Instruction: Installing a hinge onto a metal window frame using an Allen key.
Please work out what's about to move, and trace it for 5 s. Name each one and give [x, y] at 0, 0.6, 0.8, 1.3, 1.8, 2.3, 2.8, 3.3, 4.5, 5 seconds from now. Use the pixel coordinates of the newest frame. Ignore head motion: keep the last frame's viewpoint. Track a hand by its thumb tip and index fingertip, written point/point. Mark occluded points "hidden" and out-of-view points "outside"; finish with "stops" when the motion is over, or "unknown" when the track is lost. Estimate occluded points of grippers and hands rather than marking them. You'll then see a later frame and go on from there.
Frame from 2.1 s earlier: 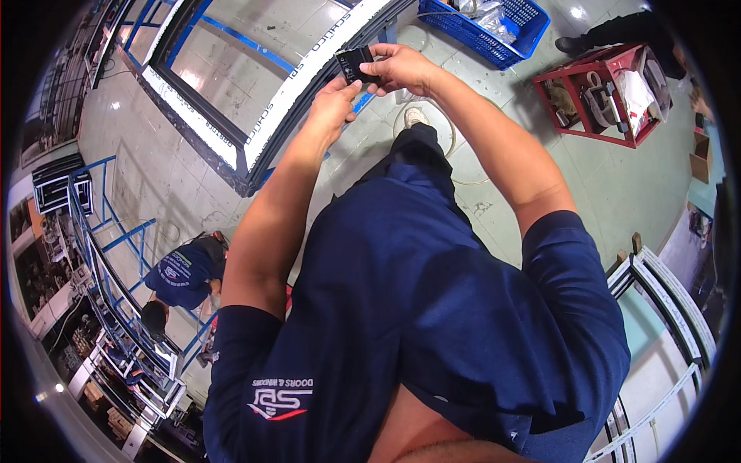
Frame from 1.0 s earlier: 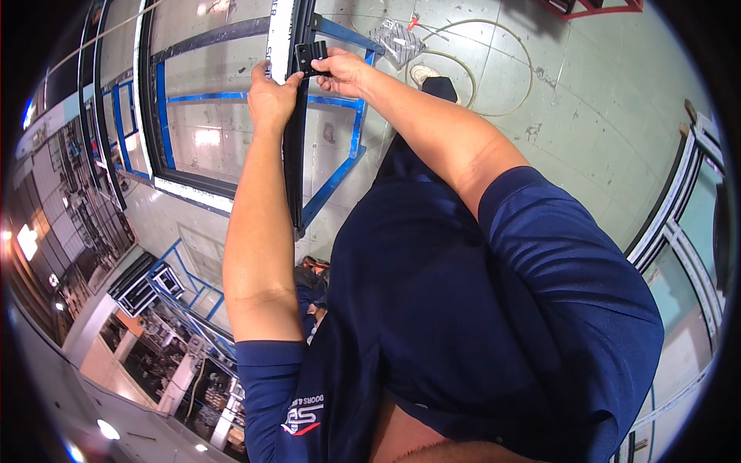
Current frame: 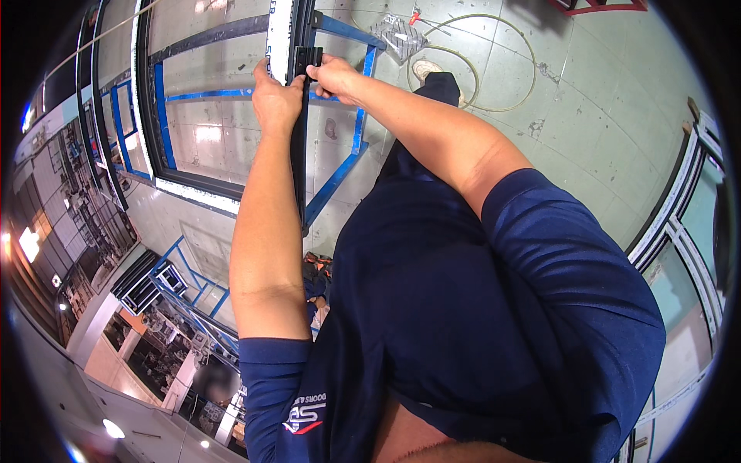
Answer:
black metal hinge: [307, 63] [311, 63] [326, 62] [321, 157] [333, 178] [371, 176] [429, 147] [480, 183] [364, 149] [354, 128]
red T-handle Allen key: [425, 23] [425, 23] [425, 23] [425, 23] [425, 23] [425, 23] [425, 23] hidden [426, 23] [464, 28]
left hand: [301, 77]/[264, 62] [272, 126]/[243, 125] [294, 166]/[278, 162] [325, 179]/[320, 173] [322, 190]/[326, 195] [344, 183]/[355, 177] [430, 161]/[416, 153] [481, 192]/[477, 194] [360, 154]/[361, 157] [345, 138]/[351, 135]
right hand: [305, 69]/[307, 71] [316, 67]/[314, 62] [328, 68]/[323, 62] [327, 161]/[321, 156] [330, 168]/[324, 152] [362, 161]/[368, 164] [438, 132]/[427, 128] [552, 142]/[547, 134] [443, 33]/[443, 29] [460, 47]/[458, 49]

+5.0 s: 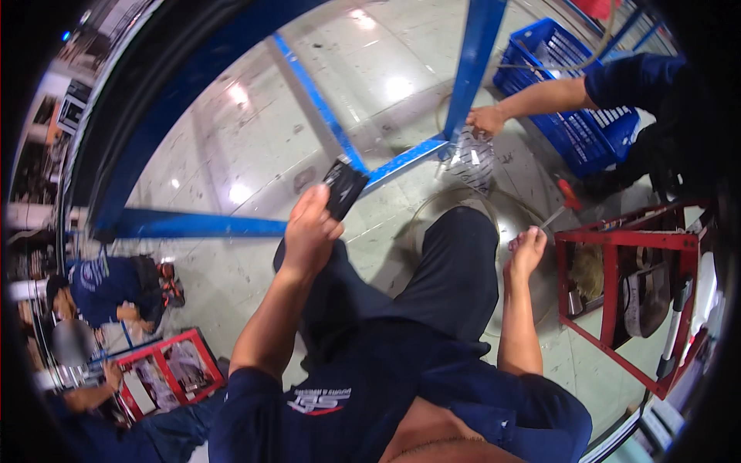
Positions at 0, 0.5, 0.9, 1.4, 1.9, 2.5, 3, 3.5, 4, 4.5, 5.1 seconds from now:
black metal hinge: [344, 188] [325, 195] [348, 194] [353, 183] [370, 199] [355, 221] [357, 221] [244, 88] [187, 75] [185, 71] [183, 64]
red T-handle Allen key: [557, 212] [420, 148] [347, 162] [343, 138] [350, 190] [339, 298] [354, 284] [418, 109] [420, 12] [413, 2] outside
left hand: [319, 186]/[329, 192] [307, 181]/[306, 194] [328, 184]/[328, 186] [304, 162]/[316, 175] [304, 184]/[335, 170] [335, 233]/[336, 206] [347, 226]/[341, 214] [222, 111]/[209, 97] [163, 92]/[140, 89] [140, 96]/[118, 94] [156, 67]/[132, 33]
right hand: [533, 227]/[528, 227] [355, 187]/[359, 158] [356, 195]/[360, 180] [365, 187]/[372, 172] [377, 196]/[378, 184] [370, 234]/[366, 218] [365, 225]/[376, 203] [273, 83]/[294, 48] [230, 64]/[246, 47] [228, 52]/[250, 47] [203, 52]/[239, 45]

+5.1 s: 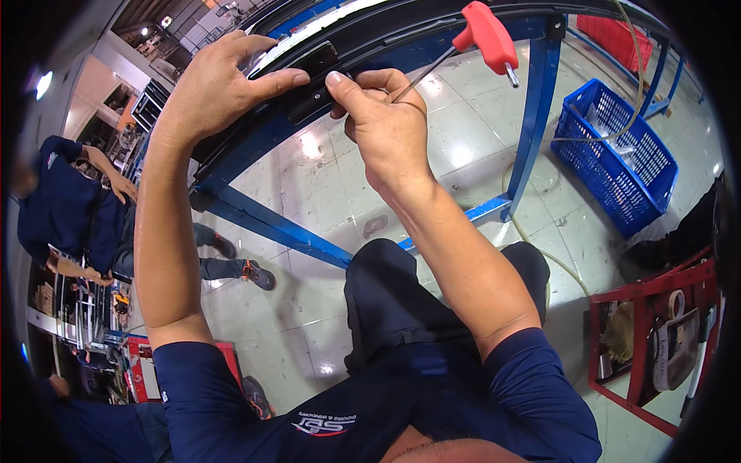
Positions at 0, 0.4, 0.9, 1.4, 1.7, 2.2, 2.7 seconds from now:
red T-handle Allen key: [446, 56] [436, 50] [441, 54] [441, 56] [442, 62] [406, 115] [521, 171]
left hand: [288, 77]/[265, 44] [294, 71]/[266, 47] [292, 74]/[264, 51] [291, 75]/[266, 50] [299, 77]/[264, 57] [288, 74]/[261, 55] [304, 71]/[269, 53]
right hand: [334, 77]/[355, 82] [327, 76]/[350, 75] [328, 79]/[351, 80] [330, 74]/[348, 81] [328, 79]/[345, 84] [389, 166]/[394, 166] [452, 114]/[438, 97]

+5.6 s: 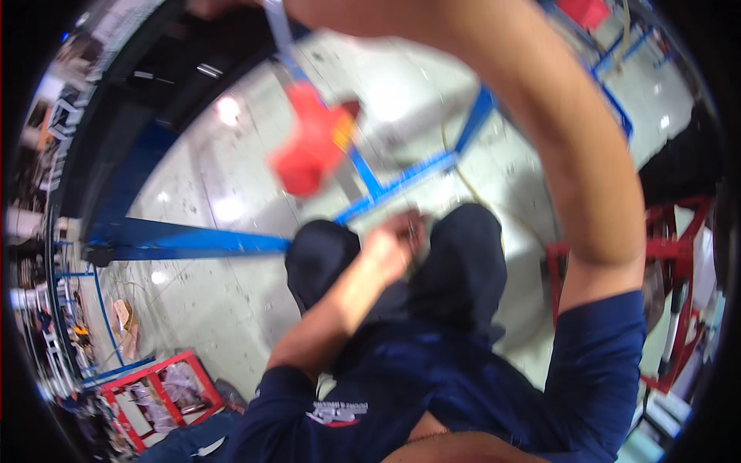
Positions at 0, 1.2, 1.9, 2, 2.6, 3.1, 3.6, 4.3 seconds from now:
black metal hinge: hidden [241, 50] [229, 51] [222, 54] [231, 35] [214, 46] [214, 44] [221, 39]
red T-handle Allen key: [295, 75] [341, 25] [331, 23] [323, 24] [302, 29] [627, 133] [524, 106] [493, 55]
small silver screw: hidden outside [229, 212] [180, 228] [203, 25] [199, 32] [199, 32] [217, 25]

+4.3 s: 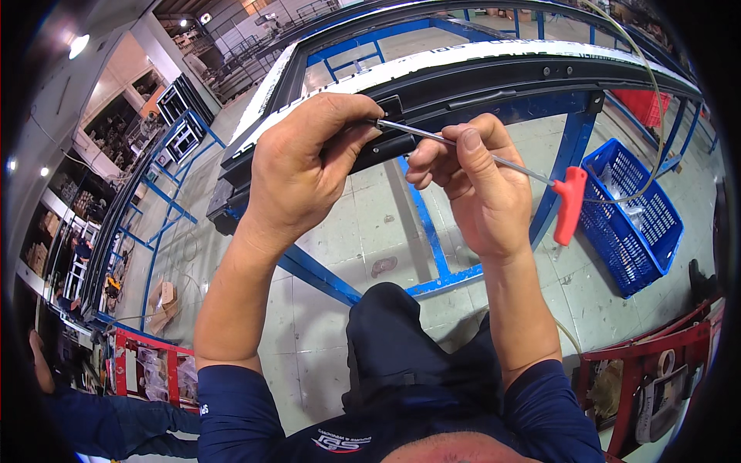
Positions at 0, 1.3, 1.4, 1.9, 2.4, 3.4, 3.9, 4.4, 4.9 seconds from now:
red T-handle Allen key: [515, 168] [456, 246] [427, 260] [441, 244] [457, 234] [476, 226] [474, 222] [462, 224] [434, 236]
small silver screw: [376, 122] [390, 114] [386, 114] [387, 112] hidden hidden hidden hidden hidden
left hand: [368, 132]/[373, 111] [359, 107]/[365, 93] [359, 107]/[363, 94] [360, 120]/[370, 93] [387, 134]/[395, 114] [389, 127]/[396, 112] [388, 127]/[392, 114] [390, 121]/[393, 112] [383, 125]/[387, 114]
right hand: [474, 131]/[451, 137] [409, 181]/[421, 181] [401, 181]/[400, 170] [402, 158]/[411, 155] [392, 155]/[425, 167] [500, 325]/[559, 233] [491, 320]/[502, 292] [482, 355]/[558, 318] [444, 363]/[445, 325]

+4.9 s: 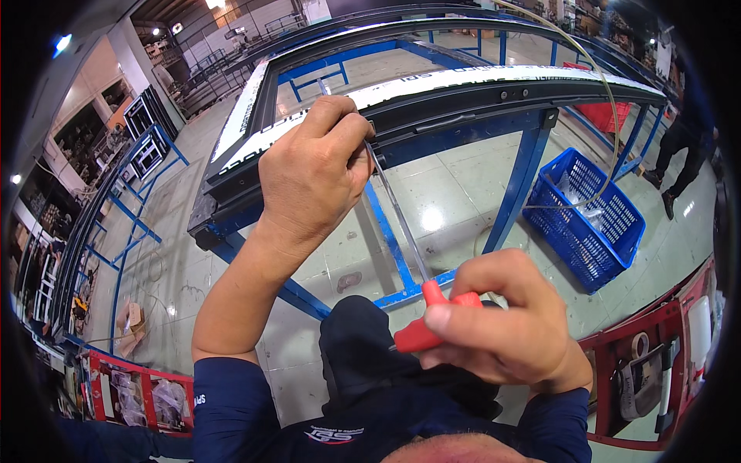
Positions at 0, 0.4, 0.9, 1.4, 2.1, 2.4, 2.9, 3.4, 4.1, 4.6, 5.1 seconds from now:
red T-handle Allen key: [411, 240] [443, 219] [437, 227] [430, 224] [522, 243] [496, 256] [489, 265] [483, 264] [478, 246] [479, 248] [472, 254]
small silver screw: hidden hidden hidden hidden hidden hidden hidden hidden [345, 218] [358, 215] [344, 169]
left hand: [358, 145]/[362, 135] [357, 141]/[360, 134] [352, 143]/[354, 136] [357, 141]/[356, 131] [358, 167]/[349, 134] [357, 183]/[372, 167] [380, 255]/[386, 238] [392, 442]/[423, 430] [324, 221]/[339, 211] [344, 219]/[348, 206] [340, 179]/[365, 164]
right hand: [427, 349]/[428, 310] [532, 271]/[573, 186] [445, 320]/[476, 233] [441, 319]/[489, 246] [596, 247]/[620, 187] [550, 241]/[566, 194] [540, 248]/[552, 208] [550, 256]/[551, 223] [546, 275]/[551, 235] [540, 274]/[555, 245] [512, 319]/[543, 293]

